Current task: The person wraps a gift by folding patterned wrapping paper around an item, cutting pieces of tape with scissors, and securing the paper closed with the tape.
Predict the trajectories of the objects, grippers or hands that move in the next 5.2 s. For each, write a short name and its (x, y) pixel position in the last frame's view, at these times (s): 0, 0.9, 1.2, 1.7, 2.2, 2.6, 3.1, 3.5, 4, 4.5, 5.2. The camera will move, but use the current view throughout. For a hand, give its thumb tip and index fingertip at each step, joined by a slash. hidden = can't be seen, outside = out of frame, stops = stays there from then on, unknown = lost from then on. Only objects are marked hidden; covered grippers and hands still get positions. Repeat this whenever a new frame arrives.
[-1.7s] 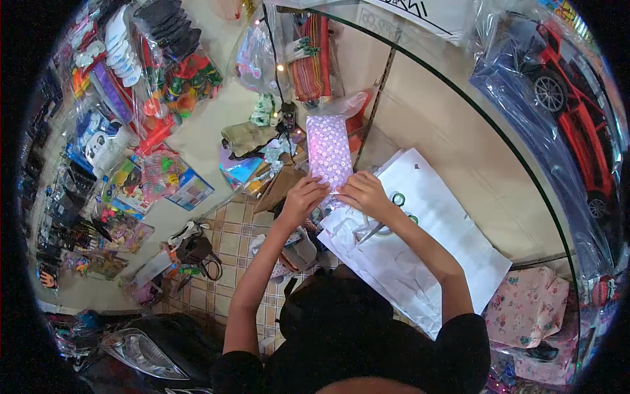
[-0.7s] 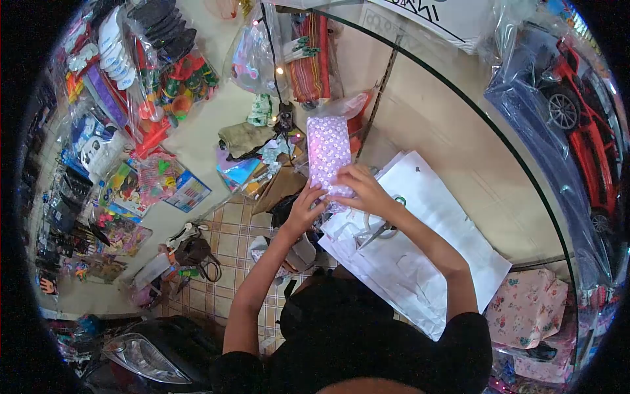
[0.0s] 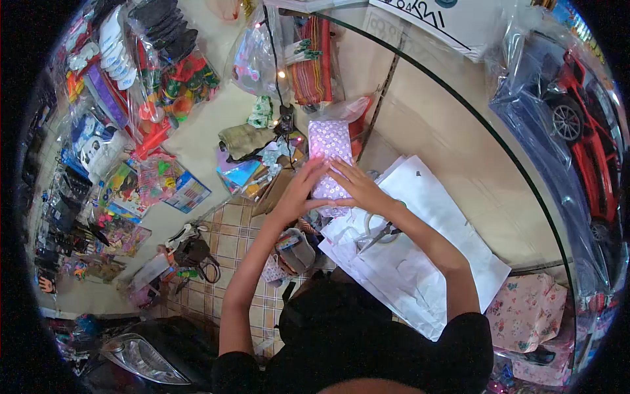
left hand: (329, 201)/(329, 167) (331, 202)/(332, 169) (330, 201)/(332, 172) (330, 201)/(333, 176) (331, 200)/(332, 176) (331, 200)/(333, 176) (332, 200)/(329, 191) (327, 206)/(328, 196) (327, 203)/(327, 195) (328, 203)/(327, 193) (316, 209)/(315, 204)
right hand: (334, 206)/(328, 169) (341, 202)/(327, 173) (340, 203)/(333, 178) (341, 226)/(343, 220) (339, 221)/(339, 213) (344, 217)/(342, 210) (343, 205)/(341, 196) (339, 204)/(340, 194) (343, 202)/(342, 177) (343, 198)/(339, 179) (342, 198)/(328, 183)

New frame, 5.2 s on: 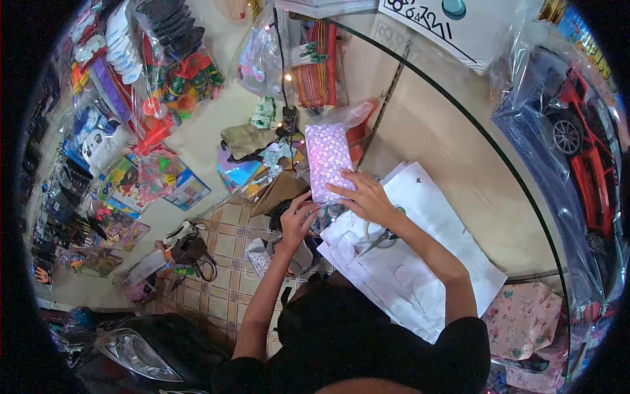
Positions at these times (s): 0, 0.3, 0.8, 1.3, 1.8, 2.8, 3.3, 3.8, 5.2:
scissors with black and green handles: (381, 238) (381, 238) (381, 238) (381, 237) (382, 237) (395, 200) (398, 218) (398, 218) (387, 230)
roll of clear tape: (380, 233) (380, 233) (380, 233) (380, 233) (380, 233) (366, 243) (357, 236) (369, 231) (367, 237)
left hand: (316, 212)/(315, 207) (313, 209)/(309, 199) (322, 202)/(323, 190) (328, 203)/(326, 199) (335, 222)/(335, 205) (358, 232)/(356, 228) (337, 218)/(339, 217) (305, 216)/(309, 213) (321, 212)/(329, 216)
right hand: (342, 202)/(329, 186) (342, 202)/(330, 187) (344, 202)/(331, 187) (382, 241)/(372, 222) (397, 247)/(391, 236) (381, 213)/(390, 202) (364, 258)/(359, 250) (370, 243)/(377, 245) (407, 248)/(391, 214)

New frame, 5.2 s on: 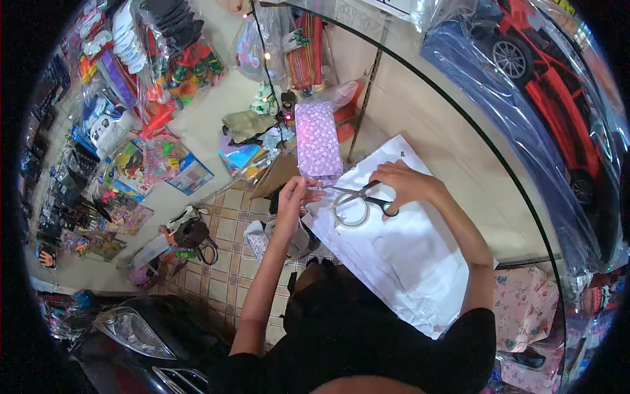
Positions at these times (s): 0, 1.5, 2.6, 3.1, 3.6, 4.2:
strip of clear tape: (317, 189) (322, 188) (322, 175) (323, 174) (324, 172) (320, 176)
right hand: (389, 219)/(373, 185) (340, 193)/(335, 195) (336, 174)/(345, 179) (333, 175)/(344, 178) (333, 169)/(345, 173) (327, 181)/(335, 176)

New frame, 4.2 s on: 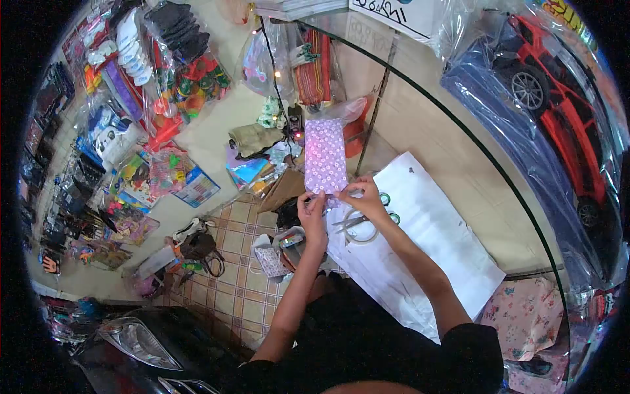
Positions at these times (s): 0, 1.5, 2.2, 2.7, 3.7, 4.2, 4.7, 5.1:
scissors with black and green handles: (362, 220) (362, 220) (362, 220) (362, 220) (362, 220) (362, 220) (360, 212) (358, 206)
left hand: (321, 195)/(313, 194) (325, 193)/(313, 164) (323, 192)/(313, 170) (323, 191)/(313, 169) (311, 192)/(313, 171) (294, 195)/(291, 175) (329, 224)/(322, 197) (342, 217)/(338, 203)
right hand: (336, 198)/(344, 193) (337, 197)/(344, 194) (342, 193)/(356, 175) (347, 189)/(343, 168) (328, 184)/(318, 168) (361, 211)/(349, 194) (373, 218)/(366, 211) (370, 213)/(365, 206)

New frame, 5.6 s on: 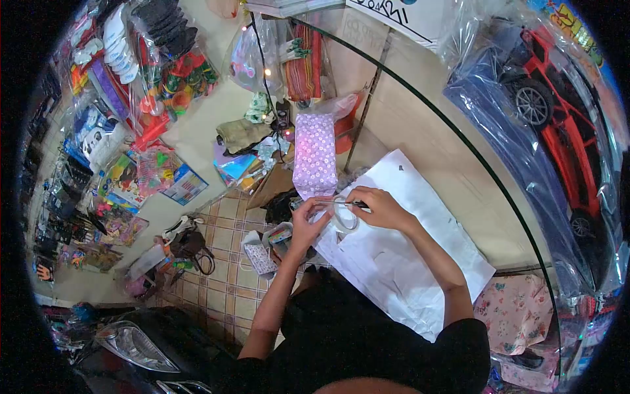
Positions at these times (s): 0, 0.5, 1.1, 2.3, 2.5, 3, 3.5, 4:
scissors with black and green handles: (349, 203) (368, 192) (380, 213) (380, 213) (380, 213) (383, 207) (360, 211) (363, 210)
roll of clear tape: (343, 215) (344, 227) (343, 226) (367, 218) (358, 220) stops
left hand: (332, 213)/(329, 205) (318, 209)/(318, 205) (316, 234)/(318, 215) (293, 224)/(291, 222) (297, 220)/(295, 216) (269, 182)/(297, 206) (278, 176)/(299, 204) (288, 174)/(306, 201)
right hand: (352, 209)/(351, 204) (370, 198)/(373, 191) (339, 218)/(333, 211) (379, 228)/(373, 201) (381, 219)/(376, 198) (403, 212)/(394, 198) (388, 215)/(369, 191) (391, 207)/(375, 198)

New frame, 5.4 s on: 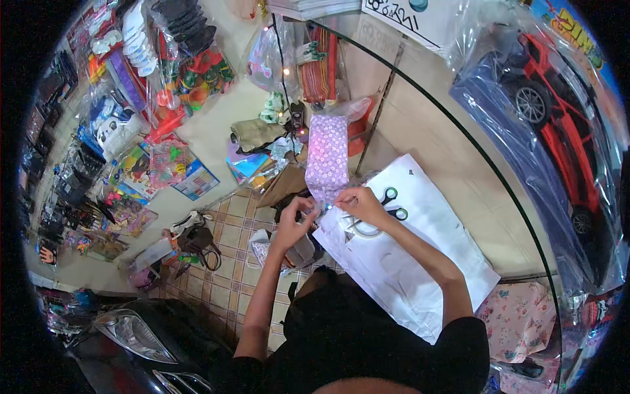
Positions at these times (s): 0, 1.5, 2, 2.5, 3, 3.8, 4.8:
strip of clear tape: (326, 204) (323, 193) (325, 192) (327, 189) (327, 188) hidden hidden
left hand: (314, 212)/(309, 206) (316, 198)/(305, 195) (319, 197)/(308, 195) (320, 197)/(312, 196) (318, 193)/(313, 194) (319, 194)/(311, 192) (319, 185)/(310, 184)
right hand: (338, 206)/(337, 203) (332, 199)/(337, 196) (332, 195)/(337, 194) (336, 192)/(340, 190) (337, 191)/(341, 188) (336, 193)/(339, 184) (339, 185)/(340, 173)

